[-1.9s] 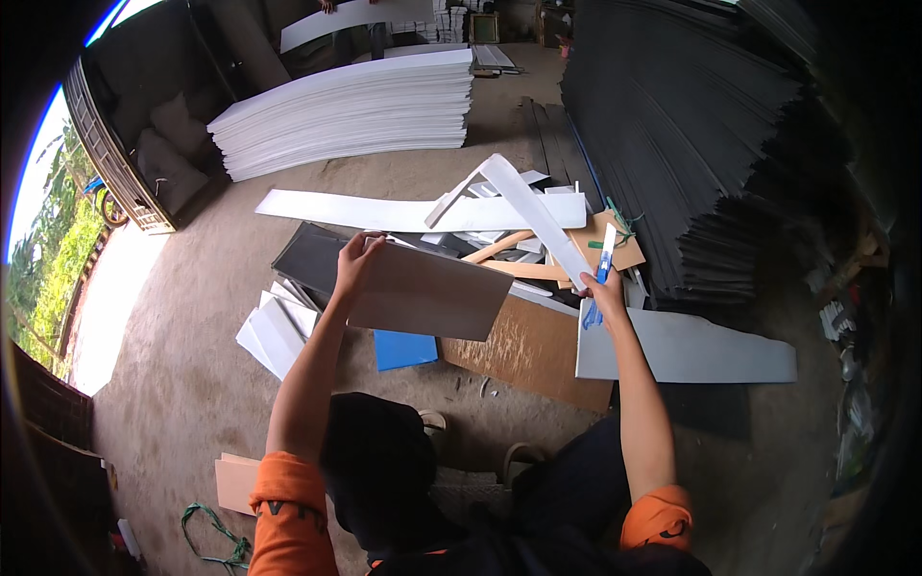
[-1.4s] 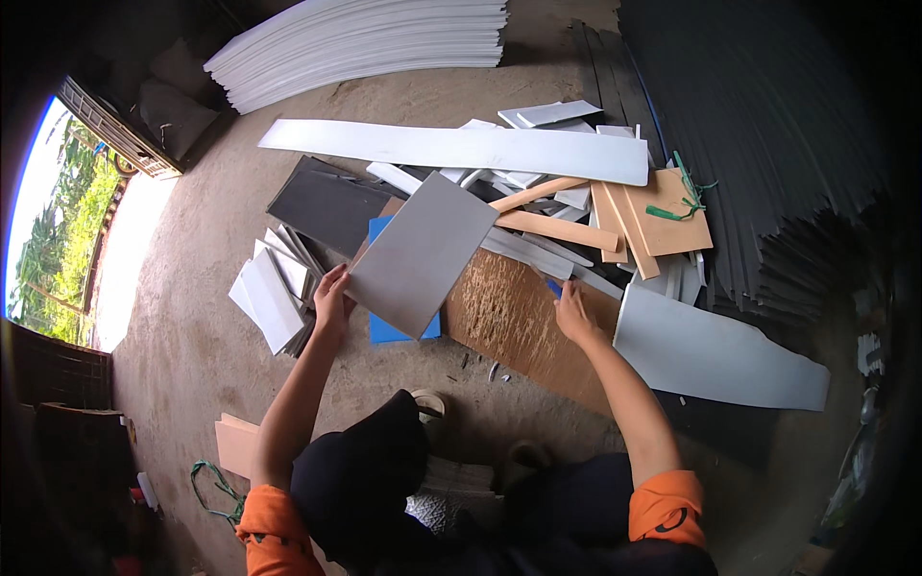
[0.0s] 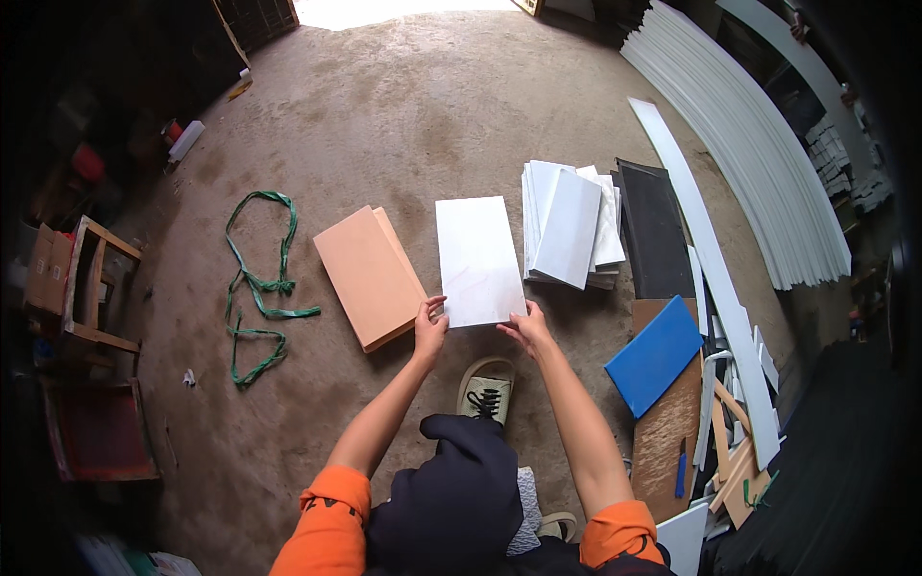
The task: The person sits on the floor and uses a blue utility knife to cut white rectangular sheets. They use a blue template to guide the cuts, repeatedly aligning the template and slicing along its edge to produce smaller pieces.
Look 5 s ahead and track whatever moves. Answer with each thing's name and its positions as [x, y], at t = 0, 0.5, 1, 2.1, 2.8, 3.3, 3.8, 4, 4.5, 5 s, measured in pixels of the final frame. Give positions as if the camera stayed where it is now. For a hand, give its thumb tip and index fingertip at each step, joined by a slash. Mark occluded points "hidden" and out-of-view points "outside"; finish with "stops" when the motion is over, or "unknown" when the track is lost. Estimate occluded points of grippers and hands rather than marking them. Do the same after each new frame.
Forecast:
blue utility knife: [680, 472] [680, 472] [680, 472] [663, 560] [691, 543] [670, 469] [669, 473] [676, 511] [673, 514] [671, 522]
blue rectangular template: [654, 356] [654, 356] [654, 356] [654, 356] [654, 356] [652, 349] [710, 335] [690, 382] [665, 438] [668, 442]
long tapered white foam sheet: [684, 543] [684, 543] [684, 543] [677, 572] [683, 538] [663, 504] stops
left hand: [447, 319]/[443, 297] [476, 302]/[473, 289] [646, 396]/[653, 385] [675, 516]/[683, 501] [690, 420]/[693, 409] [610, 367]/[606, 339] [675, 304]/[669, 305] [673, 318]/[670, 319] [665, 378]/[664, 361] [653, 394]/[659, 385]
right hand: [511, 313]/[519, 299] [540, 335]/[537, 321] [711, 481]/[711, 474] [652, 560]/[655, 561] [679, 542]/[683, 542] [656, 471]/[669, 471] [652, 475]/[668, 474] [662, 510]/[676, 514] [662, 515]/[679, 518] [655, 491]/[671, 493]

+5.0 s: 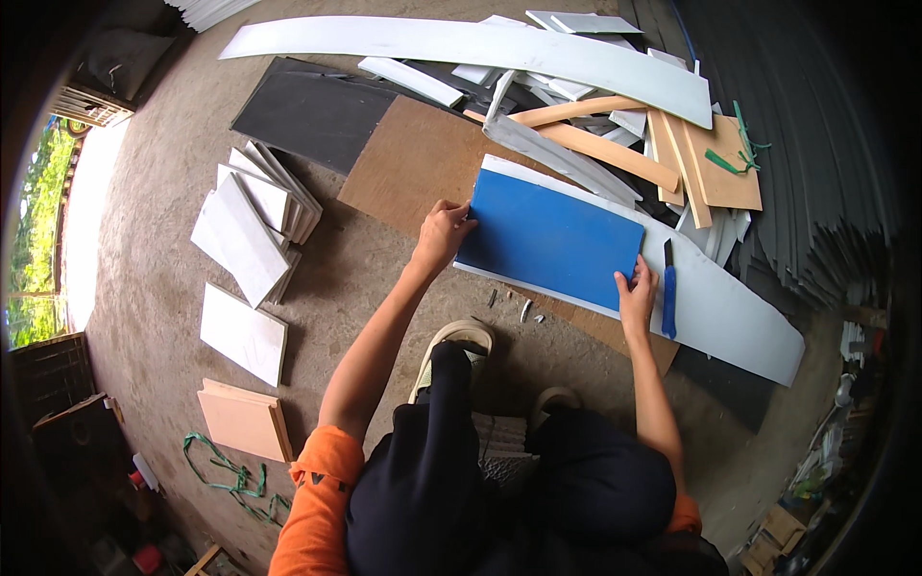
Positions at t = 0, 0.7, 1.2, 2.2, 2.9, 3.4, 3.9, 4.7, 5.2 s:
left hand: [472, 223]/[470, 205] [471, 227]/[469, 208] [467, 226]/[466, 210] [467, 224]/[464, 206] [468, 224]/[465, 207] [470, 221]/[466, 203] [469, 223]/[465, 206] [467, 272]/[473, 214] [465, 273]/[471, 217]

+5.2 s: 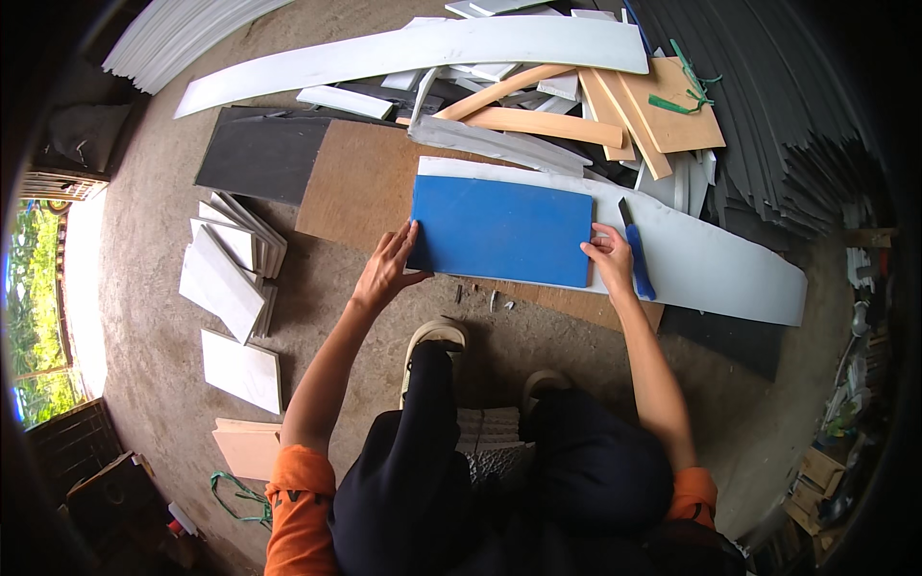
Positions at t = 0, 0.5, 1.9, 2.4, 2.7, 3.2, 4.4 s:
left hand: [424, 275]/[415, 221] [431, 274]/[415, 220] [437, 278]/[414, 222] [562, 293]/[559, 219] [568, 288]/[569, 223] [446, 237]/[418, 183] [558, 296]/[575, 224]
right hand: [583, 247]/[592, 227] [580, 246]/[590, 226] [575, 246]/[588, 227] [577, 251]/[591, 233] [578, 250]/[590, 233] [588, 250]/[597, 234] [619, 236]/[621, 241]

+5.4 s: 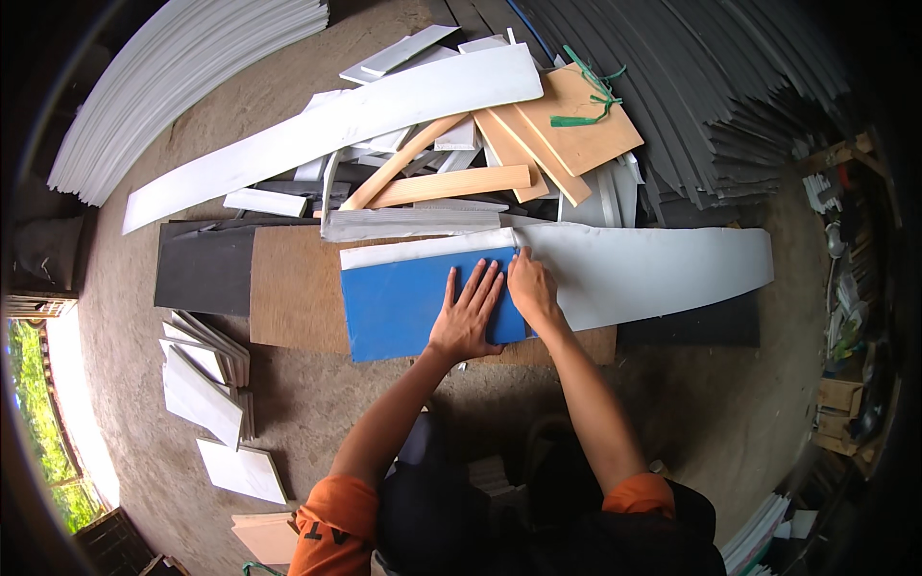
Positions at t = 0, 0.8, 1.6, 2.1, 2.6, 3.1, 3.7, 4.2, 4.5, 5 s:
blue utility knife: [520, 253] [517, 251] [531, 377] [547, 279] [533, 287] [537, 292] [522, 261] [527, 326] [527, 350] [529, 356]
right hand: [514, 258]/[523, 259] [514, 255]/[521, 259] [529, 374]/[536, 373] [540, 276]/[542, 279] [526, 288]/[534, 293] [532, 293]/[531, 293] [514, 267]/[521, 271] [519, 308]/[525, 315] [522, 352]/[531, 349] [521, 356]/[529, 354]

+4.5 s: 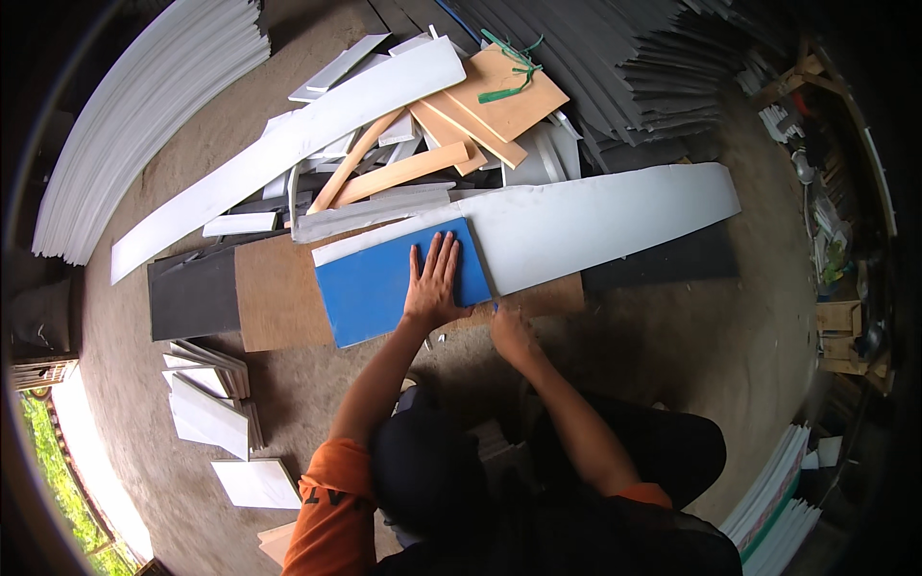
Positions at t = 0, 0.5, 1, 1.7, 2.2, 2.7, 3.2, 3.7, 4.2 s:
blue utility knife: [496, 310] [500, 315] [499, 263] [474, 227] [503, 312] [512, 301] [473, 226] [470, 224] [507, 317]
right hand: [495, 315]/[504, 312] [495, 320]/[504, 317] [498, 267]/[507, 272] [466, 238]/[477, 239] [492, 298]/[493, 299] [510, 301]/[518, 309] [471, 233]/[480, 236] [464, 235]/[476, 237] [489, 283]/[495, 285]

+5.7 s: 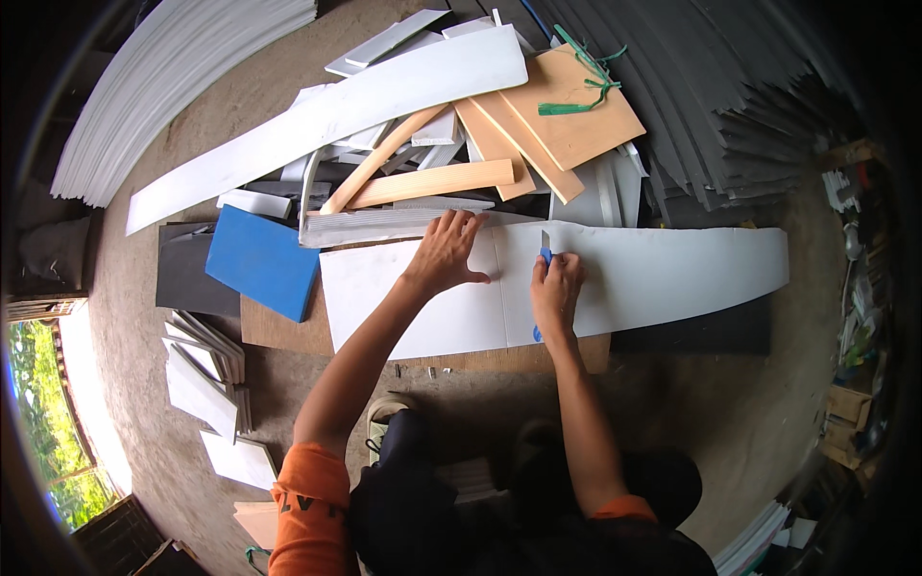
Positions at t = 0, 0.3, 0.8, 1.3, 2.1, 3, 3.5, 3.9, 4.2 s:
blue utility knife: [546, 262] [573, 269] [679, 314] [625, 311] [541, 347] [531, 316] [529, 311] [536, 322] [564, 339]
long tapered white foam sheet: [588, 282] [607, 287] [688, 290] [642, 295] [632, 305] [624, 304] [620, 299] [618, 299] [621, 289]
left hand: [486, 275]/[481, 221] [486, 294]/[487, 237] [554, 365]/[593, 338] [517, 330]/[531, 309] [522, 315]/[513, 297] [519, 307]/[519, 287] [510, 299]/[521, 283] [514, 291]/[515, 272] [522, 271]/[516, 255]
right hand: [541, 260]/[551, 263] [567, 269]/[573, 273] [672, 317]/[674, 307] [622, 315]/[624, 297] [535, 366]/[548, 361] [521, 336]/[534, 332] [520, 330]/[533, 325] [524, 343]/[539, 339] [556, 357]/[570, 351]

